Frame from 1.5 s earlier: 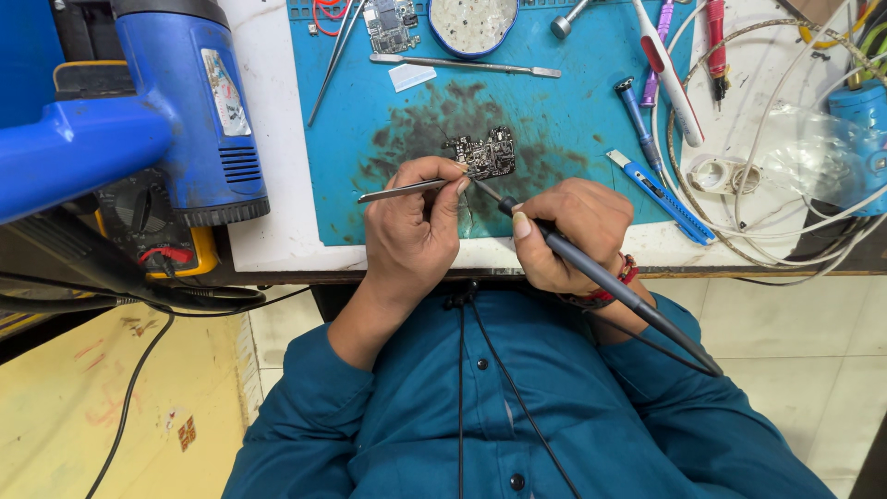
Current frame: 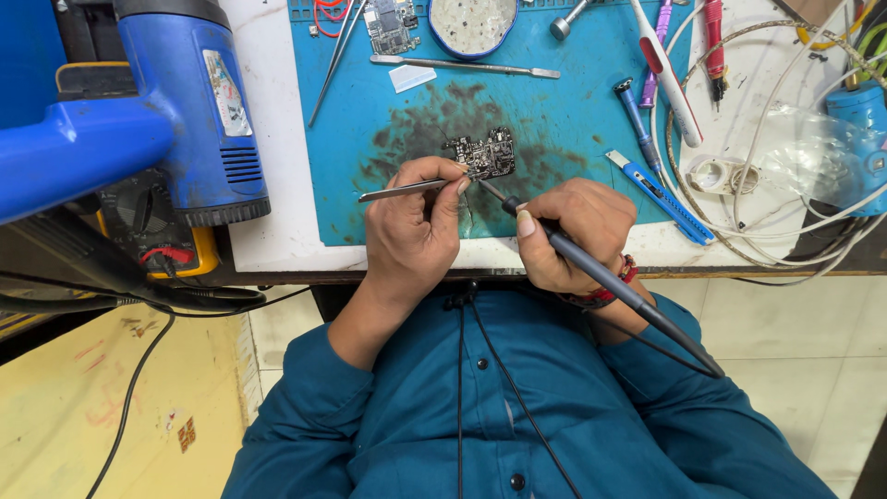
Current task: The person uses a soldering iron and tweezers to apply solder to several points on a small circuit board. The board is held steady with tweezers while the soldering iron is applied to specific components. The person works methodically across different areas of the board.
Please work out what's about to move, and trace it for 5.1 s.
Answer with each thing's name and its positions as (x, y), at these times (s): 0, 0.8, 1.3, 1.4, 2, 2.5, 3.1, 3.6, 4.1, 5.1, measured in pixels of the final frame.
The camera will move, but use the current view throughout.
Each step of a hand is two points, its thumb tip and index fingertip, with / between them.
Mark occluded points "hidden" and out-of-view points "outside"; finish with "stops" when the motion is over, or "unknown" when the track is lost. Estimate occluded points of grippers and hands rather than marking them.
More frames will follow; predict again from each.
grey soldering iron: (586, 262) (589, 263) (592, 262) (592, 263) (594, 263) (594, 262) (600, 265) (601, 264) stops
right hand: (522, 211)/(534, 213) (527, 209)/(539, 213) (530, 208)/(540, 212) (530, 207)/(541, 212) (532, 206)/(544, 211) (533, 204)/(544, 209) (539, 207)/(550, 211) (541, 205)/(551, 209) (545, 207)/(553, 209) (549, 206)/(559, 210)

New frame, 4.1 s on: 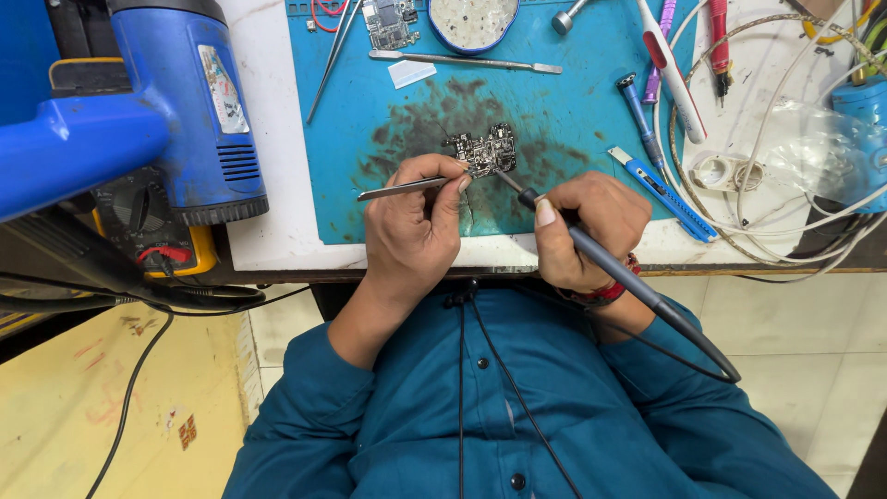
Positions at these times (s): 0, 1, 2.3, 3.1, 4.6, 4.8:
grey soldering iron: (603, 259) (608, 258) (519, 210) (548, 210) (583, 233) (583, 233)
metal tweezers: (410, 187) (410, 185) (391, 197) (382, 173) (407, 166) (407, 166)
small black circuit board: (485, 151) (484, 150) (462, 155) (456, 161) (460, 169) (459, 168)
left hand: (463, 176)/(455, 167) (463, 175)/(456, 168) (451, 186)/(439, 176) (437, 162)/(429, 149) (454, 157)/(449, 148) (454, 157)/(449, 148)
right hand: (546, 204)/(555, 207) (550, 203)/(561, 207) (495, 185)/(492, 149) (510, 167)/(522, 140) (523, 193)/(529, 184) (521, 194)/(527, 186)

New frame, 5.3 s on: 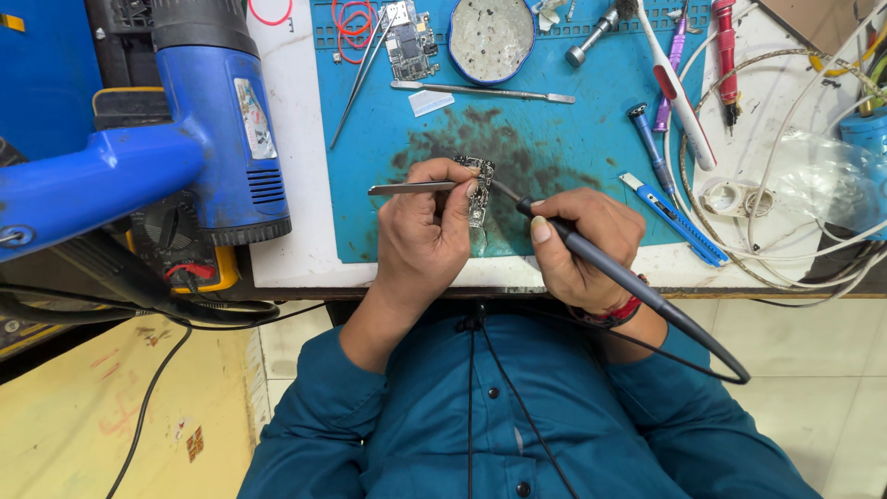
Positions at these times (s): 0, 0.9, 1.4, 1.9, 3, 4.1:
grey soldering iron: (596, 256) (500, 240) (567, 259) (605, 286) (602, 286) (596, 286)
metal tweezers: (423, 187) (334, 198) (398, 242) (422, 230) stops
small black circuit board: (474, 191) (468, 214) (472, 215) stops
left hand: (471, 178)/(465, 170) (384, 181)/(367, 172) (434, 208)/(425, 188) (470, 216)/(462, 205) stops
right hand: (537, 217)/(543, 208) (471, 242)/(469, 188) (530, 221)/(546, 198) (538, 242)/(545, 234) (534, 241)/(540, 233) (531, 241)/(538, 233)

